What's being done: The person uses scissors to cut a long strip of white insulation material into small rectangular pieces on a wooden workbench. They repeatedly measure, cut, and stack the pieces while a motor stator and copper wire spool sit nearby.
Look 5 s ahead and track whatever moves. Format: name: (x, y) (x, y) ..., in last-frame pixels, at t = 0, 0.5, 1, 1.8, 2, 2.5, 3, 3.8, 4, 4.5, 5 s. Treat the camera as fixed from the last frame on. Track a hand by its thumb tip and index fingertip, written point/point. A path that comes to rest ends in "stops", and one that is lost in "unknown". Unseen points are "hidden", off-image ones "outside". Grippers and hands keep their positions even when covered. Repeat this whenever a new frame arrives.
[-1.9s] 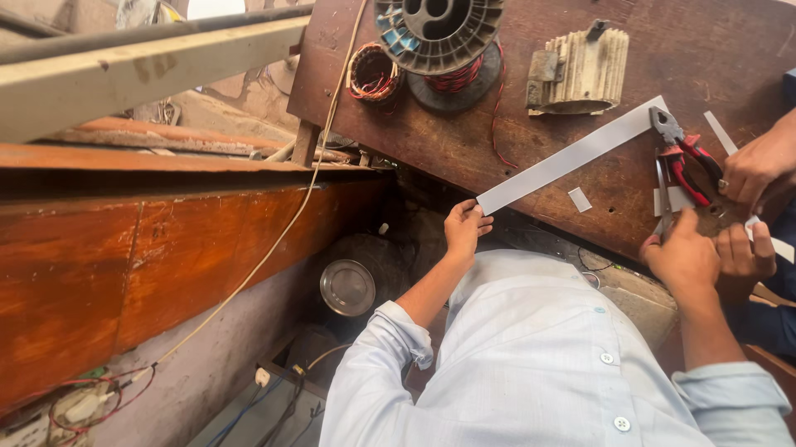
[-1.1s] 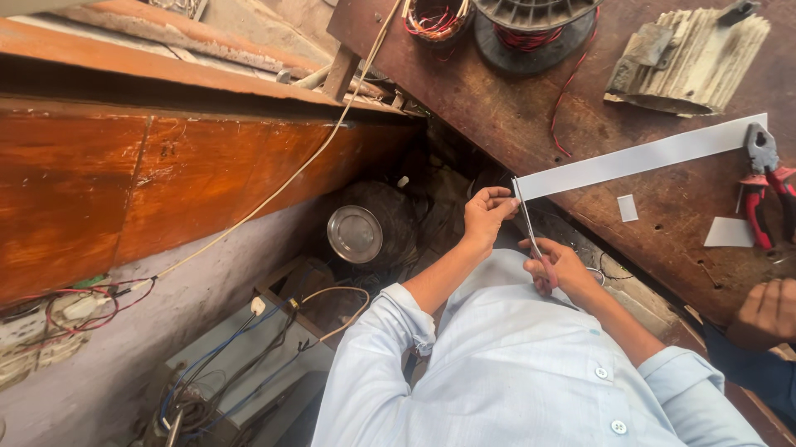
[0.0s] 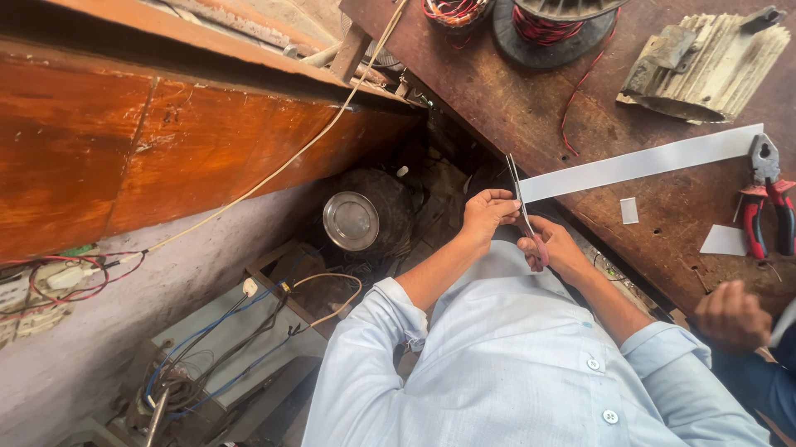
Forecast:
metal scissors with reddish handles: (525, 217) (550, 234) (533, 240) (556, 282) (609, 298) (645, 283) (596, 219) (568, 225) (553, 266) (529, 250) (525, 249)
long white insulation strip: (641, 164) (653, 167) (629, 164) (615, 177) (599, 182) (599, 182) (599, 182) (623, 177) stops
small white insulation rectangle: (629, 211) (629, 211) (629, 211) (629, 211) (629, 211) (629, 237) (561, 250) (528, 214) (526, 207) (537, 208) (540, 208)
left hand: (518, 203)/(510, 195) (494, 196)/(485, 186) (515, 191)/(516, 182) (520, 201)/(516, 184) (600, 224)/(591, 211) (593, 237)/(592, 225) (512, 207)/(503, 196) (509, 211)/(511, 207) stops
right hand: (516, 243)/(513, 222) (540, 271)/(539, 247) (523, 267)/(522, 250) (549, 309)/(554, 279) (599, 334)/(596, 302) (599, 302)/(620, 281) (556, 244)/(572, 221) (531, 253)/(549, 229) (536, 300)/(538, 273) (516, 272)/(517, 246) (510, 277)/(514, 249)

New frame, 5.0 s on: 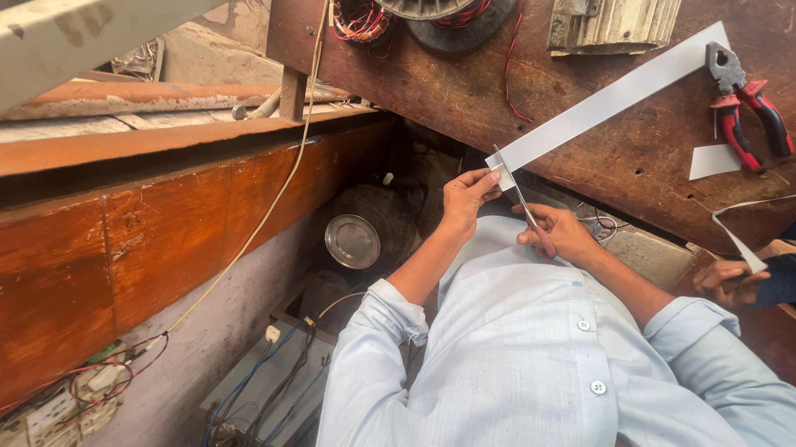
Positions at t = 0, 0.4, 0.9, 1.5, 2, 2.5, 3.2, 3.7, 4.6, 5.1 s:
metal scissors with reddish handles: (526, 209) (520, 199) (601, 184) (679, 152) (669, 177) stops
long white insulation strip: (609, 101) (609, 108) (639, 113) stops
cream finned motor stator housing: (614, 22) (614, 22) (614, 22) (614, 22) (614, 22) (614, 22) (631, 47) (594, 71) (595, 110) (598, 105)
small white insulation rectangle: (504, 179) (506, 187) (544, 193) (649, 185) hidden hidden hidden hidden hidden hidden
small white insulation rectangle: hidden hidden (540, 174) (601, 171) (620, 200) (645, 191) (703, 212) (677, 205) hidden hidden
left hand: (496, 176)/(496, 174) (496, 182)/(497, 181) (540, 188)/(538, 187) (598, 179)/(594, 175) (599, 186)/(609, 173) (624, 187)/(628, 183) (647, 102)/outside (641, 86)/(645, 25) (633, 109)/(613, 56) (638, 110)/(613, 57)
right hand: (517, 242)/(516, 211) (514, 232)/(509, 198) (572, 217)/(588, 177) (647, 199)/(695, 171) (614, 214)/(636, 191) (661, 209)/(661, 206) (699, 219)/(699, 219) (671, 208)/(683, 212) (615, 147)/(620, 145) (607, 131)/(614, 133)

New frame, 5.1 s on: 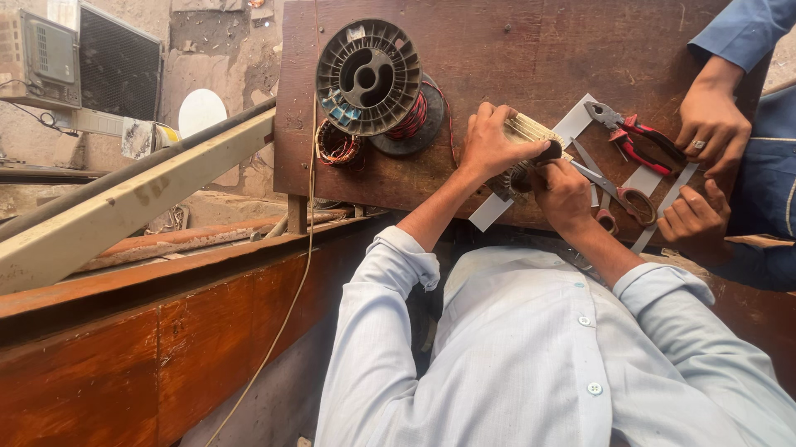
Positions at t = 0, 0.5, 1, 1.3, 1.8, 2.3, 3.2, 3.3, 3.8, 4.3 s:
cream finned motor stator housing: (524, 153) (525, 155) (524, 152) (525, 153) (533, 158) (506, 172) (500, 170) (497, 170) (525, 171) (540, 166)
left hand: (546, 148)/(513, 118) (548, 149)/(515, 119) (547, 150)/(514, 119) (546, 150)/(514, 118) (560, 164)/(525, 126) (496, 148)/(499, 156) (491, 159)/(493, 162) (490, 163)/(493, 164) (518, 156)/(524, 158) (533, 148)/(544, 151)
right hand: (531, 171)/(538, 170) (538, 178)/(539, 171) (540, 173)/(538, 168) (542, 176)/(537, 168) (543, 181)/(545, 175) (530, 203)/(527, 189) (522, 204)/(524, 184) (521, 202)/(523, 185) (551, 191)/(551, 187) (561, 185)/(561, 185)

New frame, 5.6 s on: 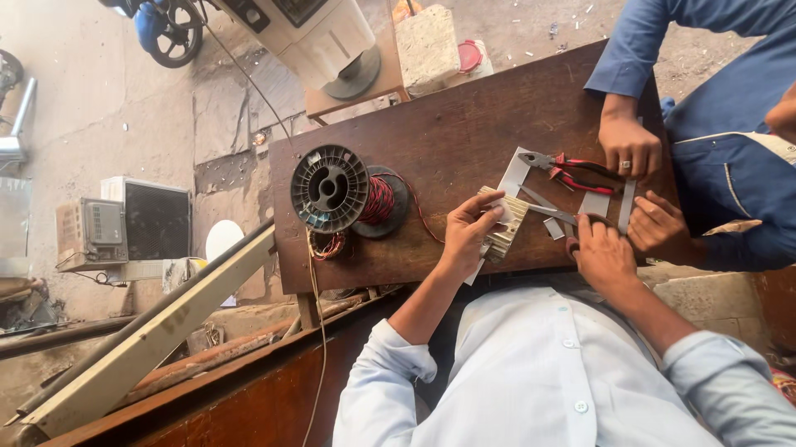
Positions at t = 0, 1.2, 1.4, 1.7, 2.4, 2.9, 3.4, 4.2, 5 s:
metal scissors with reddish handles: (570, 220) (590, 221) (571, 235) (561, 245) (558, 235) (559, 237) (558, 237) (574, 207) (585, 212)
small white insulation rectangle: (501, 212) (513, 217) (523, 203) (534, 204) (543, 199) (547, 203) (550, 212) (547, 250) hidden
left hand: (501, 209)/(502, 191) (513, 214)/(515, 209) (522, 212)/(517, 186) (529, 203)/(529, 187) (540, 200)/(542, 179) (542, 205)/(543, 185) (545, 214)/(547, 194) (539, 241)/(541, 231) (580, 228)/(576, 224)
right hand: (576, 248)/(583, 220) (580, 272)/(580, 229) (558, 283)/(559, 236) (545, 299)/(555, 243) (541, 297)/(560, 237) (545, 293)/(566, 230) (545, 295)/(564, 234) (595, 245)/(602, 225) (568, 247)/(566, 246)

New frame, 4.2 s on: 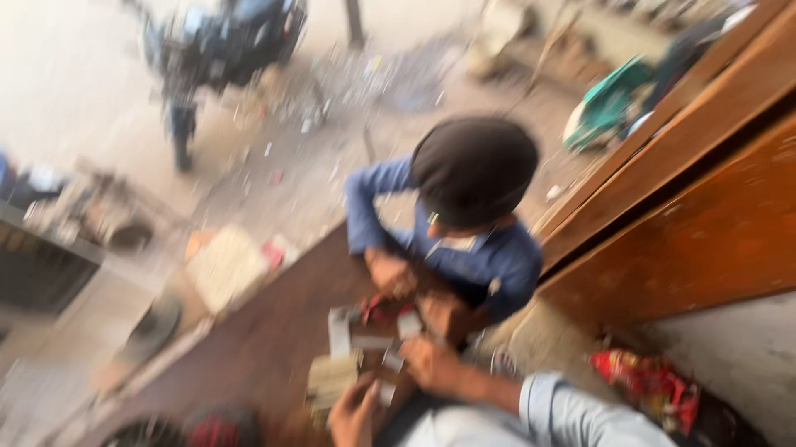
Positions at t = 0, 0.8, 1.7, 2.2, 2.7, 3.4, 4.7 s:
cream finned motor stator housing: (336, 386) (336, 386) (328, 390) (304, 388) (308, 399) (301, 401) (328, 386)
small white insulation rectangle: (384, 394) hidden (370, 381) hidden hidden hidden hidden
left hand: (373, 390)/(372, 380) (396, 359)/(396, 357) (324, 378)/(301, 374) (299, 376)/(280, 370) (303, 380)/(288, 379) (302, 380)/(286, 381) (275, 387)/(296, 379)
right hand: (406, 369)/(400, 351) (385, 384)/(385, 383) (372, 386)/(377, 379) (350, 380)/(343, 378) (332, 393)/(330, 390) (332, 395)/(328, 393) (357, 387)/(351, 385)

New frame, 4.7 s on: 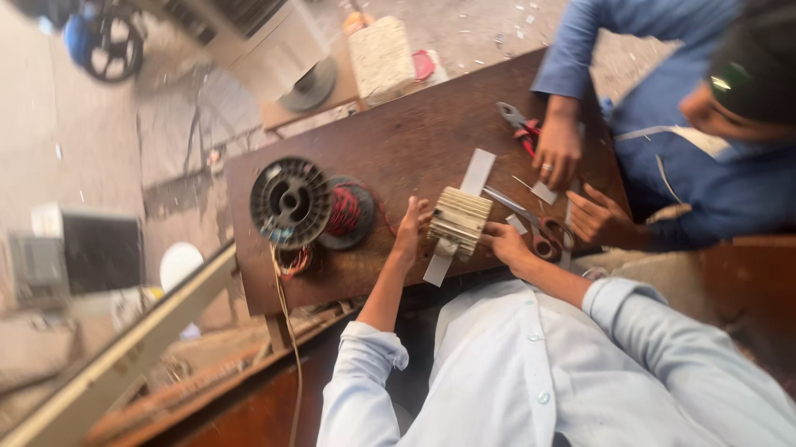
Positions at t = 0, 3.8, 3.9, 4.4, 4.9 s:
cream finned motor stator housing: (458, 222) (477, 215) (481, 225) (484, 210) (476, 207)
left hand: (412, 199)/(428, 201) (452, 195)/(455, 198) (458, 215)/(463, 211) (464, 215)/(469, 207) (461, 186)/(475, 192)
right hand: (479, 235)/(473, 231) (513, 239)/(516, 230) (510, 242)/(508, 233) (508, 224)/(505, 223) (502, 214)/(497, 211)

